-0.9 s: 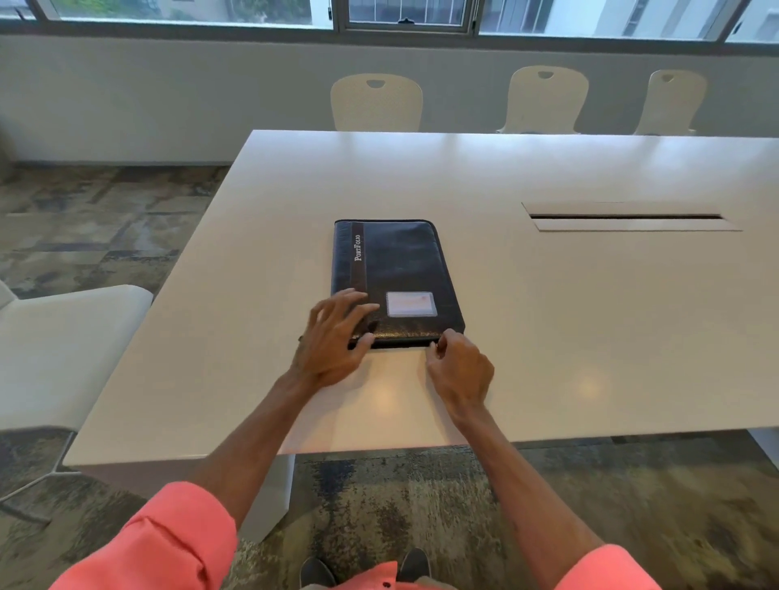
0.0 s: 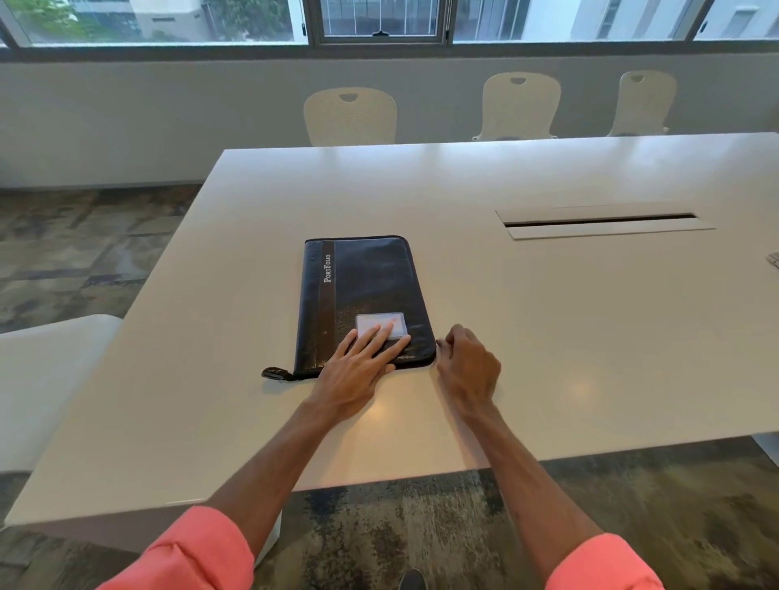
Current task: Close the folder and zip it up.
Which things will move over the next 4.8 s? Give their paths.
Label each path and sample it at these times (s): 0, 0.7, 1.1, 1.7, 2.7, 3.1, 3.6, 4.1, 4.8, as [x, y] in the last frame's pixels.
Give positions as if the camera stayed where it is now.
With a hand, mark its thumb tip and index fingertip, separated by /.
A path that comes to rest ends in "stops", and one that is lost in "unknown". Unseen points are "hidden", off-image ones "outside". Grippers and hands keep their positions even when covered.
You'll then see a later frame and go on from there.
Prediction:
left hand: [391, 364]/[403, 332] [389, 364]/[402, 333] [390, 347]/[399, 328] [356, 277]/[339, 255] [359, 291]/[343, 267] [337, 257]/[316, 242] [335, 262]/[305, 244] stops
right hand: [446, 339]/[452, 345] [445, 320]/[449, 325] [433, 300]/[441, 305] [431, 307]/[434, 312] [417, 249]/[419, 253] [416, 253]/[415, 256] [413, 247]/[415, 251] [415, 244]/[417, 248] [381, 229]/[383, 231]

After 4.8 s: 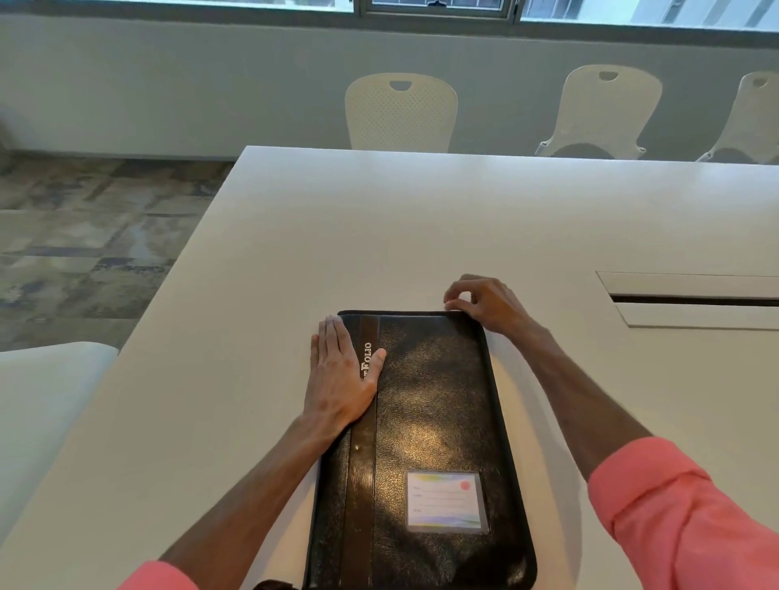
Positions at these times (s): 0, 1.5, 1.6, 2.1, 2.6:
black leather zip portfolio folder: [417, 438] [411, 433] [408, 434] [400, 454] [400, 454]
left hand: [381, 352]/[334, 316] [380, 348]/[333, 315] [379, 348]/[333, 315] [373, 412]/[347, 367] [370, 408]/[342, 361]
right hand: [447, 303]/[450, 304] [345, 297]/[336, 288] [357, 295]/[342, 275] [439, 410]/[448, 368] [429, 409]/[442, 368]

